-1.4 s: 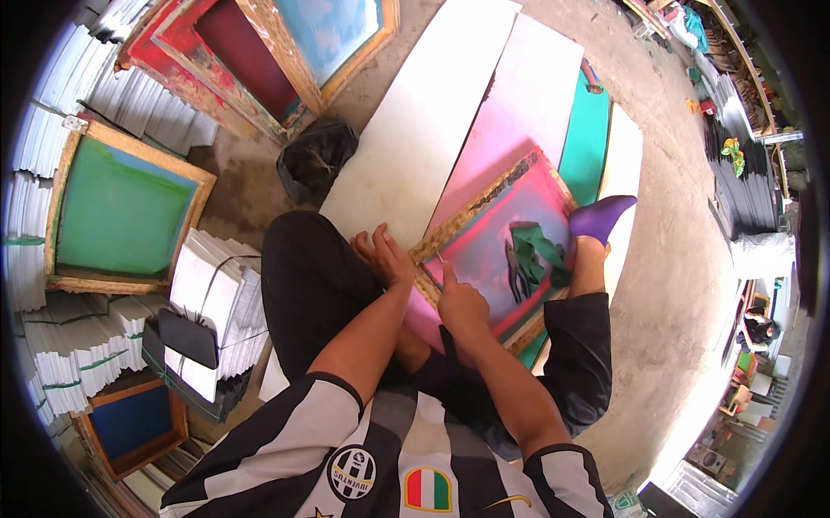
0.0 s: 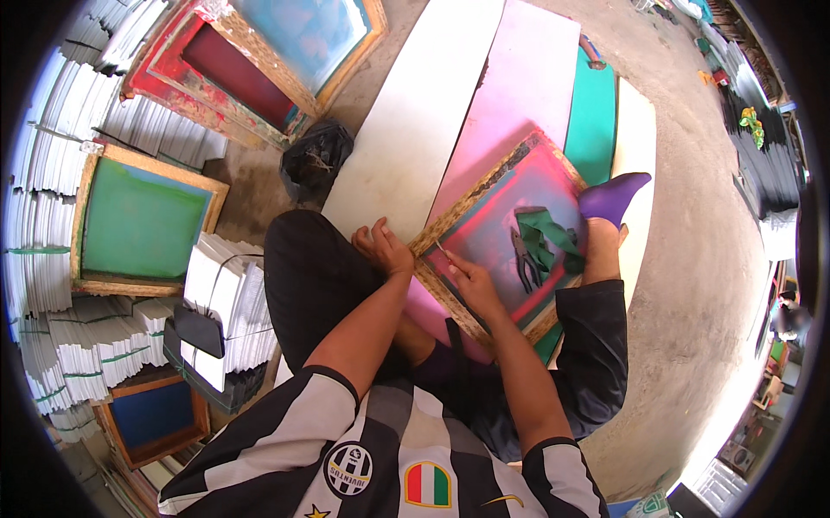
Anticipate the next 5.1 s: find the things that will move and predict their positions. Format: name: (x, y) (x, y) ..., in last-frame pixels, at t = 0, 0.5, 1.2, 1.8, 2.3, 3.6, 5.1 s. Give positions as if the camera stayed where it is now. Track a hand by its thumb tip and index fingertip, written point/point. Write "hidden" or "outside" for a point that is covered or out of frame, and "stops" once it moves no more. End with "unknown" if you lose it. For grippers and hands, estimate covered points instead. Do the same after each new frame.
right hand: (451, 267)/(448, 252) (449, 271)/(449, 255) (456, 262)/(447, 253) (446, 277)/(444, 261) (443, 276)/(442, 262) (434, 278)/(436, 257) (443, 271)/(439, 255)

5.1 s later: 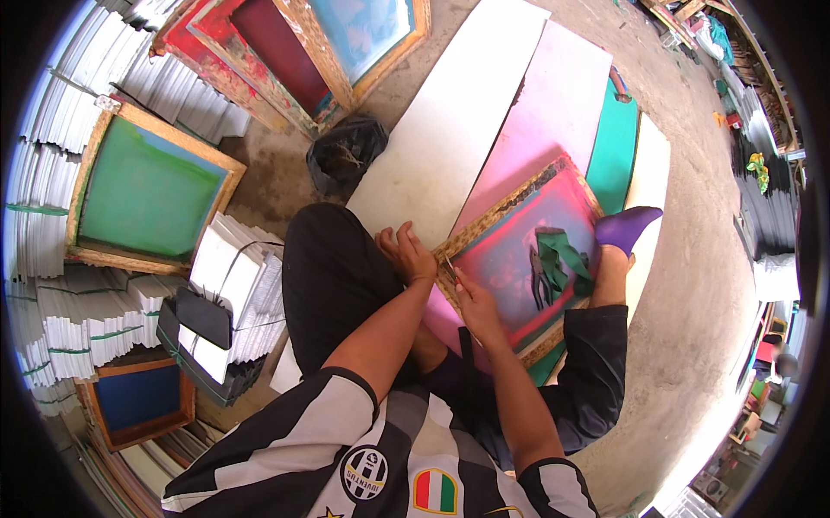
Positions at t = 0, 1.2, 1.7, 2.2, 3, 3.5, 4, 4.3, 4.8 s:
right hand: (459, 281)/(456, 265) (448, 291)/(449, 271) (448, 288)/(450, 271) (447, 287)/(446, 273) (457, 282)/(450, 273) (448, 295)/(452, 277) (441, 293)/(446, 275) (442, 292)/(447, 272) (440, 294)/(443, 283)

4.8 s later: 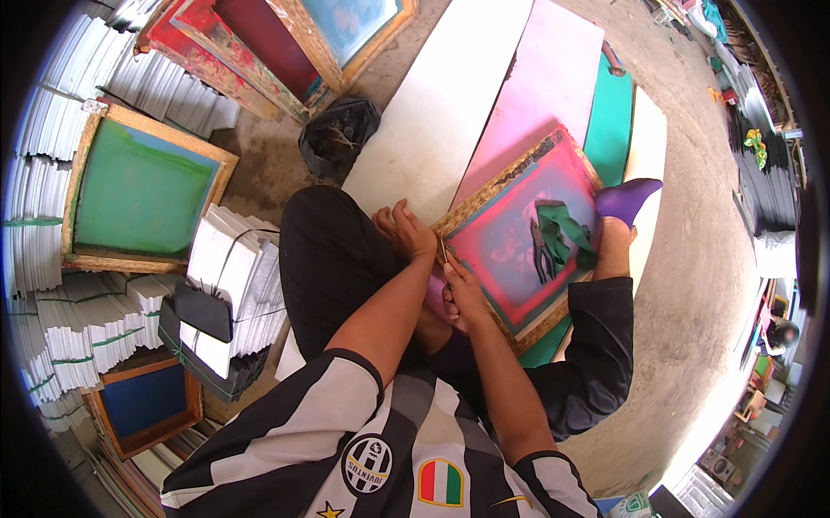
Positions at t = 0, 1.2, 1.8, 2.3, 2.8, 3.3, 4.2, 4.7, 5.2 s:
right hand: (443, 272)/(446, 261) (465, 264)/(465, 246) (462, 263)/(458, 246) (460, 263)/(459, 247) (461, 262)/(455, 253) (466, 259)/(462, 248) (464, 267)/(462, 251) (453, 269)/(457, 249) (454, 268)/(455, 249)

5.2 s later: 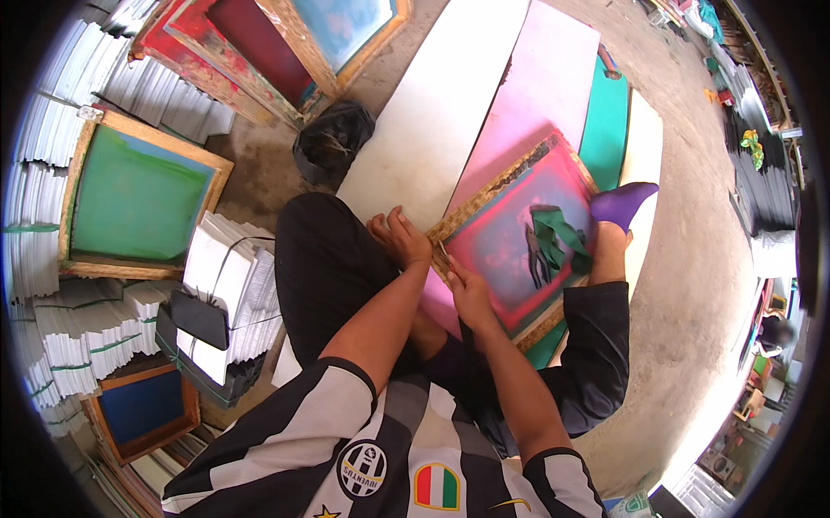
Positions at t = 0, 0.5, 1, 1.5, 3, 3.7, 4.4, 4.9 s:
right hand: (446, 274)/(446, 256) (452, 270)/(450, 260) (459, 266)/(447, 258) stops

